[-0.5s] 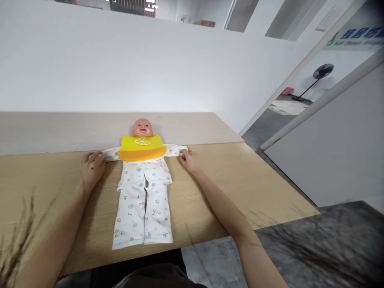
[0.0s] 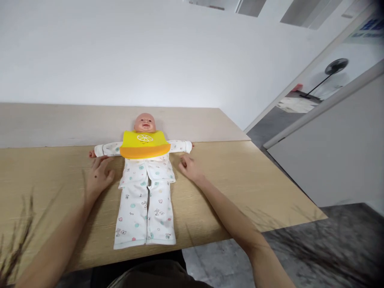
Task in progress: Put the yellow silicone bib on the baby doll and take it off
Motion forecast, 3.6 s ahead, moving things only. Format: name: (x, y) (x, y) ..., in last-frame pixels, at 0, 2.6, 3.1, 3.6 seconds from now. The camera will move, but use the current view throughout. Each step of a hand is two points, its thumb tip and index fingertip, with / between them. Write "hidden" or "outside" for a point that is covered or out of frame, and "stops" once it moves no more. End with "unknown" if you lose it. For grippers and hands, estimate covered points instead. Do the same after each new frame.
right hand: (181, 163)/(179, 159) (173, 177)/(171, 176) (174, 177)/(174, 176) (172, 178)/(177, 180)

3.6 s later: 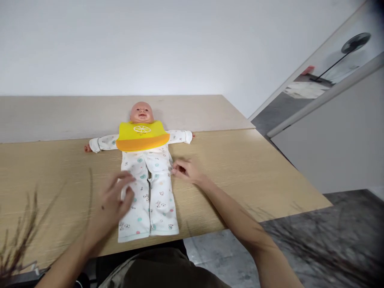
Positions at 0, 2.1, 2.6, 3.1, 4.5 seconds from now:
left hand: (125, 177)/(129, 171) (92, 147)/(90, 141) (94, 147)/(95, 148) (89, 149)/(83, 144) (129, 115)/(133, 117)
right hand: (171, 169)/(176, 171) (191, 133)/(193, 141) (189, 135)/(192, 140) (192, 133)/(193, 137) (157, 113)/(155, 118)

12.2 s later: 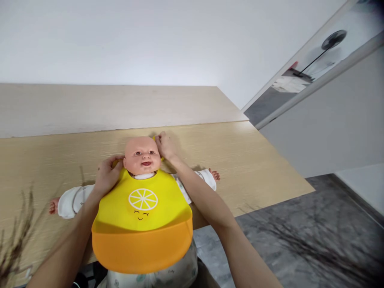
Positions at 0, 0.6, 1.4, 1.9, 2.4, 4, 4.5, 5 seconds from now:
yellow silicone bib: (142, 216) (143, 214) (144, 213) (142, 214) (209, 212) (222, 149) stops
left hand: (123, 161)/(126, 159) (117, 157)/(107, 145) (124, 171)/(122, 163) (96, 159)/(108, 155) (114, 157)/(119, 161) (120, 158)/(125, 160) (121, 158)/(126, 159) (117, 157)/(122, 158)

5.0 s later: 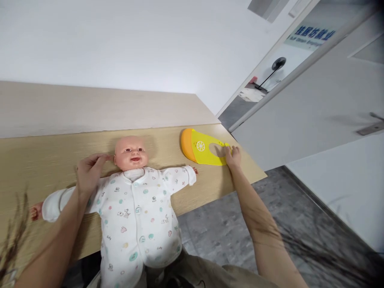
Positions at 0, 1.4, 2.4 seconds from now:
left hand: (106, 157)/(111, 158) (40, 209)/(33, 205) (93, 244)/(83, 224)
right hand: (226, 147)/(228, 147) (195, 170)/(194, 170) (178, 211)/(174, 199)

